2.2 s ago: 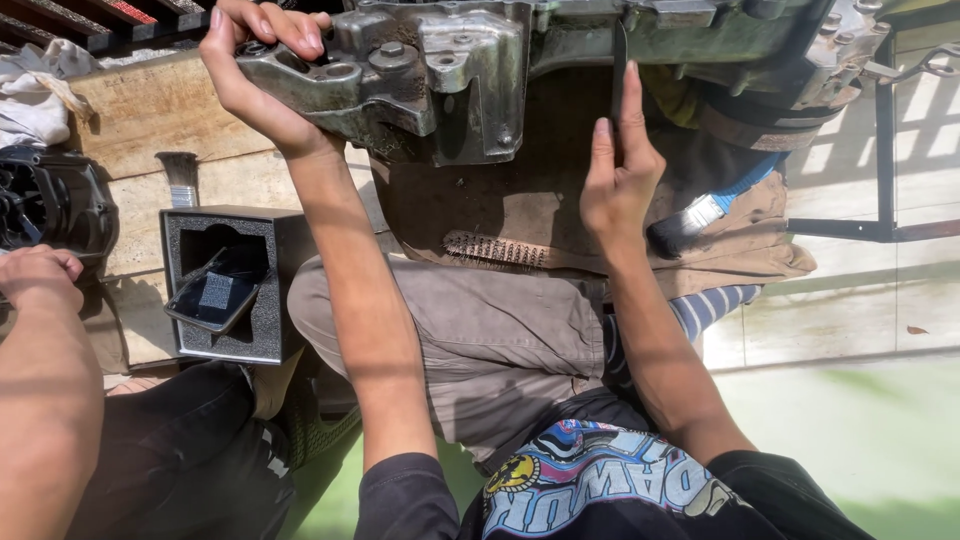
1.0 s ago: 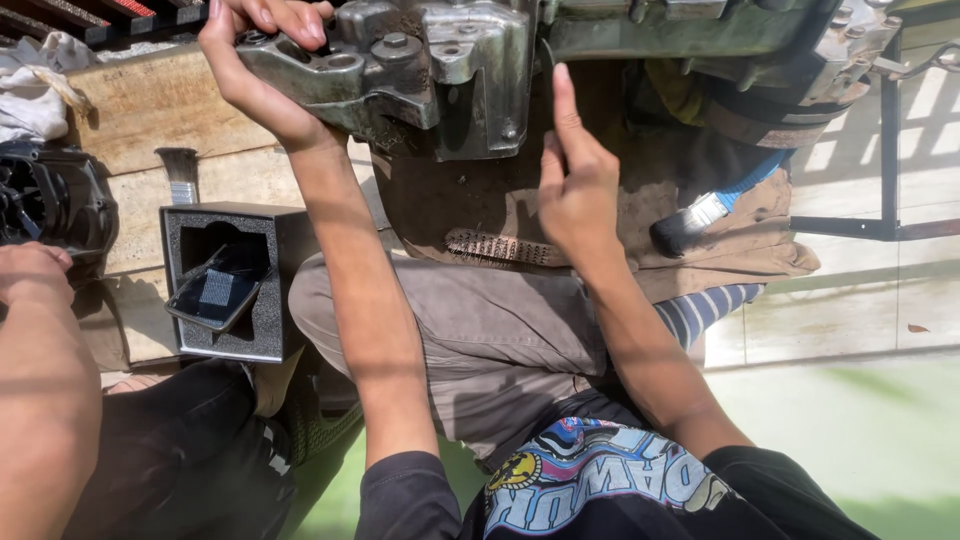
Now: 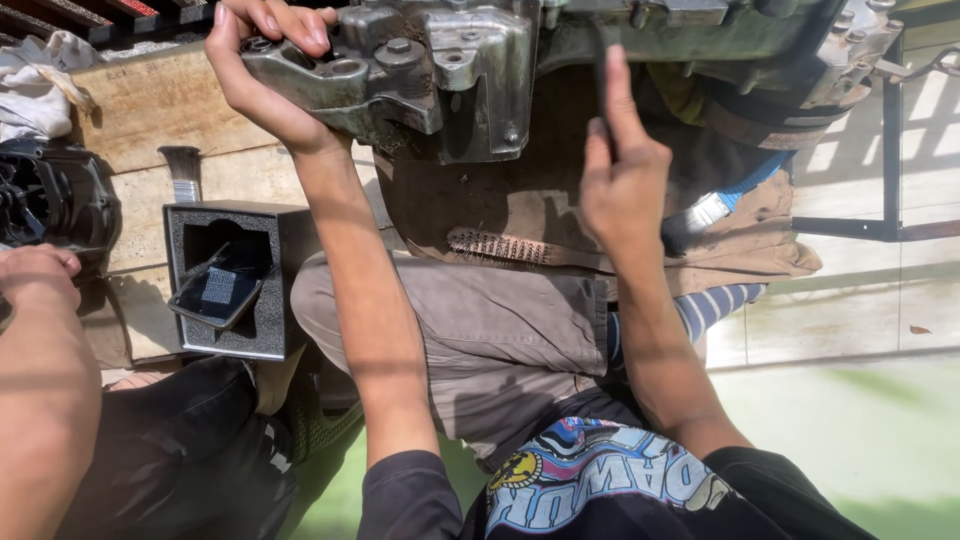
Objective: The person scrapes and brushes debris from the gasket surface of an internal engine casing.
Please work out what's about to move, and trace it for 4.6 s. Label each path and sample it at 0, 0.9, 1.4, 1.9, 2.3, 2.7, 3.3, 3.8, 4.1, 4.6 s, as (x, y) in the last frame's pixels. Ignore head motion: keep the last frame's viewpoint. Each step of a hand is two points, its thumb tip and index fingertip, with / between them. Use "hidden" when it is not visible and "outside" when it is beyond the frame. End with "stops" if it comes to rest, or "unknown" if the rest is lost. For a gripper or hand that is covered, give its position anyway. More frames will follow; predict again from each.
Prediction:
thin metal scraper blade: (603, 78) (577, 83) (584, 82) (572, 77) (591, 71) (550, 86) (555, 82) (598, 72) (595, 69) (551, 87)
right hand: (596, 131)/(610, 48) (584, 139)/(592, 56) (584, 128)/(598, 60) (584, 145)/(590, 60) (593, 134)/(590, 60) (587, 149)/(579, 68) (586, 142)/(584, 63) (597, 136)/(594, 57) (594, 142)/(589, 57) (580, 156)/(577, 73)

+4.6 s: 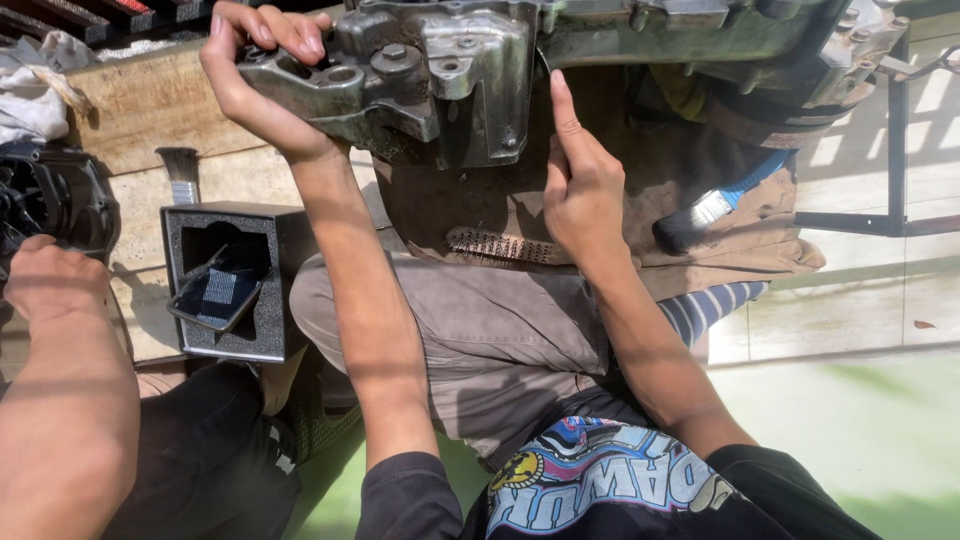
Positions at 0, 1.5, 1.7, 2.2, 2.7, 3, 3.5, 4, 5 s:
thin metal scraper blade: (549, 81) (574, 79) (596, 95) (587, 87) (554, 92) (602, 91) (577, 87) (554, 96) (568, 90)
right hand: (579, 151)/(576, 67) (584, 135)/(586, 78) (604, 133)/(600, 92) (580, 117)/(577, 137) (573, 124)/(571, 143) (602, 127)/(618, 80) (574, 147)/(582, 69) (565, 155)/(567, 75) (579, 148)/(579, 66)

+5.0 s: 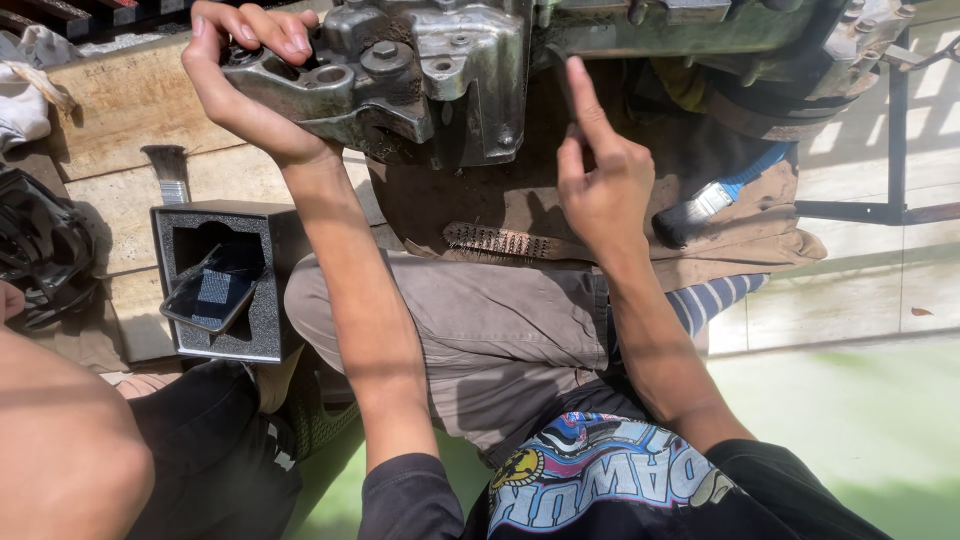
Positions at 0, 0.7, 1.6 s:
thin metal scraper blade: (566, 87) (585, 79) (551, 78)
right hand: (576, 146)/(577, 62) (596, 124)/(609, 45) (565, 144)/(573, 58)

